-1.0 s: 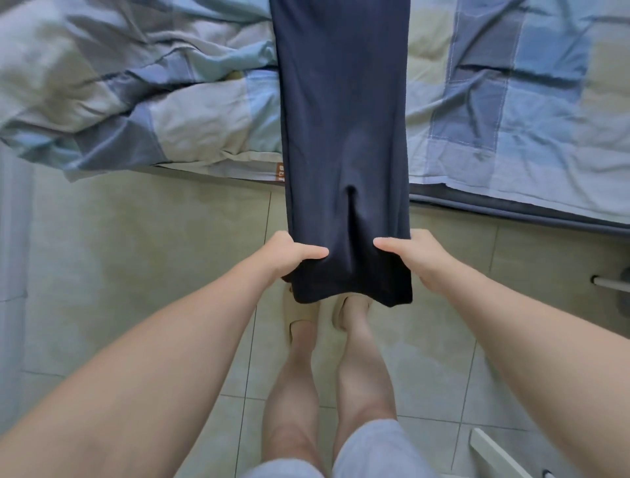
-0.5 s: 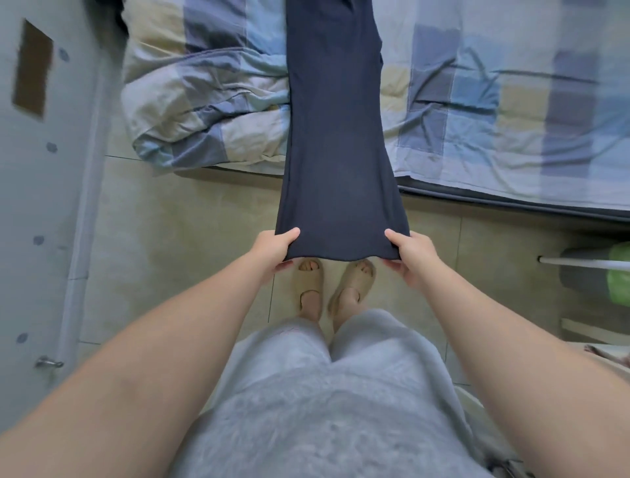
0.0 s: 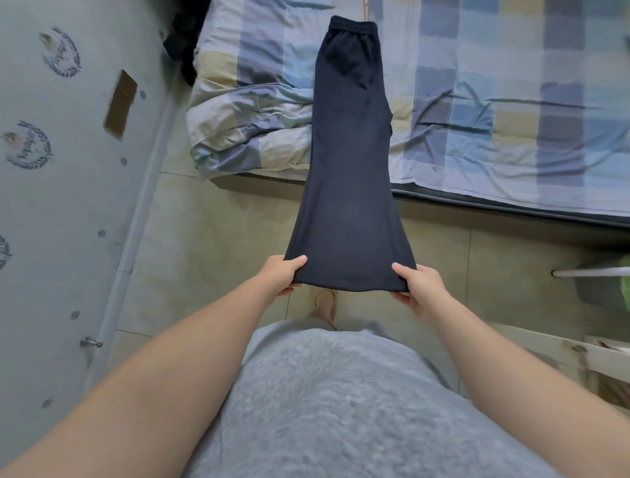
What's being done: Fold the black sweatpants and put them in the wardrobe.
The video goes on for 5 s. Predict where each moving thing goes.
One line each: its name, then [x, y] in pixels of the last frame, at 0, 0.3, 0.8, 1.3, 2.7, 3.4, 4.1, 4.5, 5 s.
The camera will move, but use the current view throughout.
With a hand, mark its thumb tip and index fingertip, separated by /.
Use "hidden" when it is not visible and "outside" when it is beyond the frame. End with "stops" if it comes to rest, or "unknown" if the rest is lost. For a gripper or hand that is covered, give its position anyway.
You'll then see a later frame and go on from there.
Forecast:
black sweatpants: [350, 163] [355, 221] [364, 204] [364, 98] [356, 123] [353, 147] [364, 80] [370, 64] [363, 86]
left hand: [304, 256]/[301, 261] [307, 329]/[303, 334] [311, 277]/[310, 286] [325, 110]/[327, 118] [329, 173]/[326, 179] [326, 188]/[324, 187] [338, 101]/[335, 114] [342, 45]/[346, 51] [355, 88]/[345, 64]
right hand: [392, 267]/[391, 264] [395, 337]/[395, 334] [410, 294]/[411, 293] [420, 117]/[422, 120] [385, 167]/[377, 177] [373, 190]/[375, 196] [406, 105]/[408, 110] [407, 52]/[408, 53] [381, 94]/[392, 90]

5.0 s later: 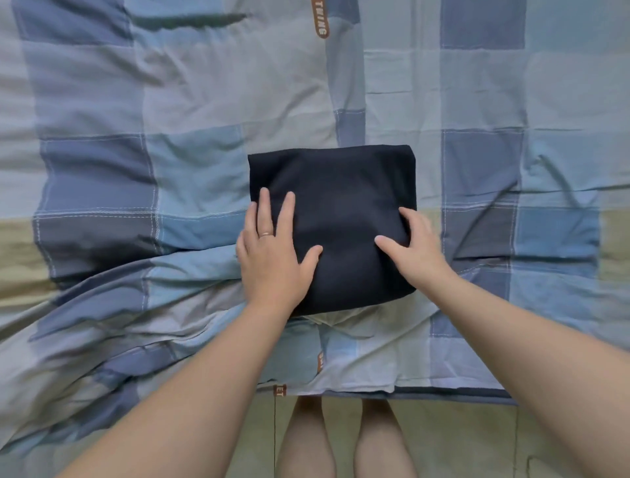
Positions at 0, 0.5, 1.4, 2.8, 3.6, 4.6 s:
black sweatpants: [337, 227] [343, 230] outside hidden hidden outside
left hand: [319, 246]/[287, 195] [318, 230]/[296, 228] outside unknown
right hand: [377, 237]/[398, 209] [384, 216]/[379, 230] outside unknown

